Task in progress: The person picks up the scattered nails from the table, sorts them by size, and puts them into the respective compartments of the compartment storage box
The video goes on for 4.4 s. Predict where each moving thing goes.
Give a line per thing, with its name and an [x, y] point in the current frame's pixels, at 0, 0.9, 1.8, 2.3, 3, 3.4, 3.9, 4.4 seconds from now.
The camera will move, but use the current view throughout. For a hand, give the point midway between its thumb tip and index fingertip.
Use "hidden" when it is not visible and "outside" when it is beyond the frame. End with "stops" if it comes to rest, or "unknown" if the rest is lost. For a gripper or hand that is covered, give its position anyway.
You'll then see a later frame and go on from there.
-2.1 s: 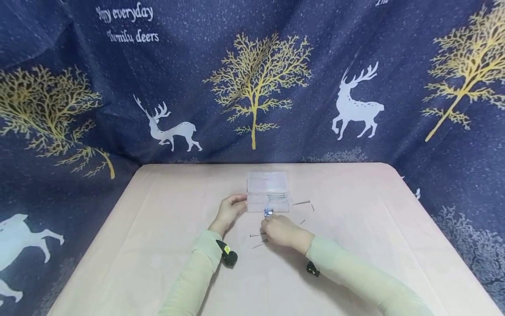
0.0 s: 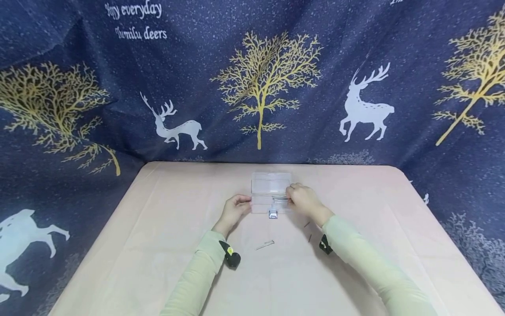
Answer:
right hand: [291, 200] [290, 200] [285, 213] [273, 237] [269, 243] [268, 243] [270, 243] [277, 241]

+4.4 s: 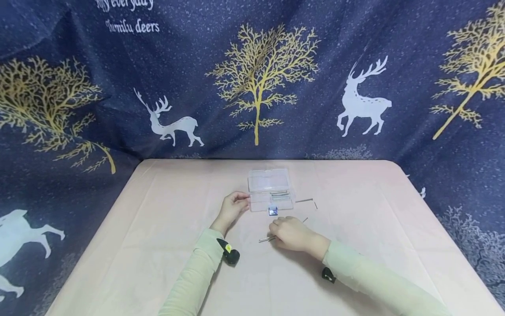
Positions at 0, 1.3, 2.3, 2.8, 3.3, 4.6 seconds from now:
long steel nail: [267, 240] [281, 195] [280, 197] [279, 194] [279, 194] hidden
right hand: [275, 237] [289, 207] [285, 199] [283, 194] [283, 194] [288, 199]

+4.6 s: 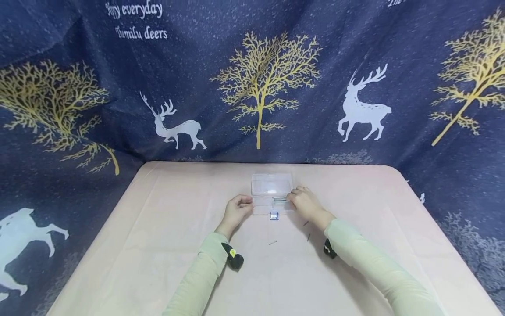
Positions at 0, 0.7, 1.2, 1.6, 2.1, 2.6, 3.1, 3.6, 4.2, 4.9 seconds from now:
right hand: [289, 202] [281, 215] [276, 249] [276, 249] [272, 247] [274, 233] [284, 209] [285, 208] [299, 200] [301, 206]

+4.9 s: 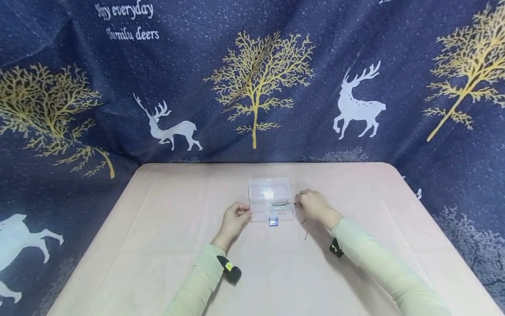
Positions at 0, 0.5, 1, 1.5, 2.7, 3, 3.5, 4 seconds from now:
long steel nail: [296, 203] [298, 203] [298, 204] [299, 198] [278, 203] [278, 204] [279, 203] hidden
right hand: [298, 204] [300, 203] [299, 201] [301, 198] [280, 203] [279, 204] [287, 204] [302, 203]

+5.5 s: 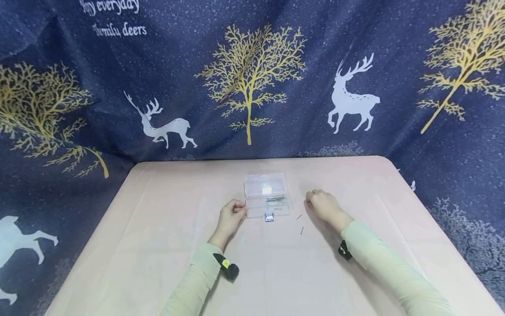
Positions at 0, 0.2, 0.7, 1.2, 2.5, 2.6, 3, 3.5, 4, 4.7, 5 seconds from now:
short steel nail: hidden hidden hidden hidden hidden hidden [304, 199] [297, 201] [279, 208] [274, 207] [275, 207]
right hand: [308, 202] [311, 201] [315, 199] [313, 200] [312, 202] [309, 201] [308, 201] [302, 203] [285, 210] [279, 210] [278, 208]

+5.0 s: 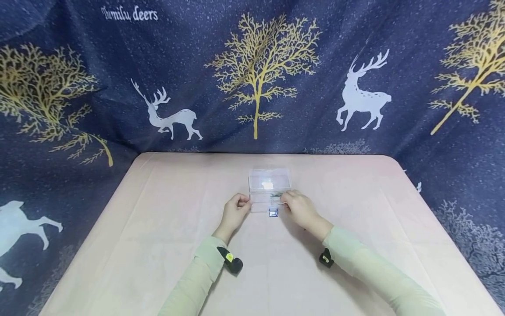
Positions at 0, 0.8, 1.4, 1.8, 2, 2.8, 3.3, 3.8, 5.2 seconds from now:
right hand: [284, 204] [300, 216] [304, 228] stops

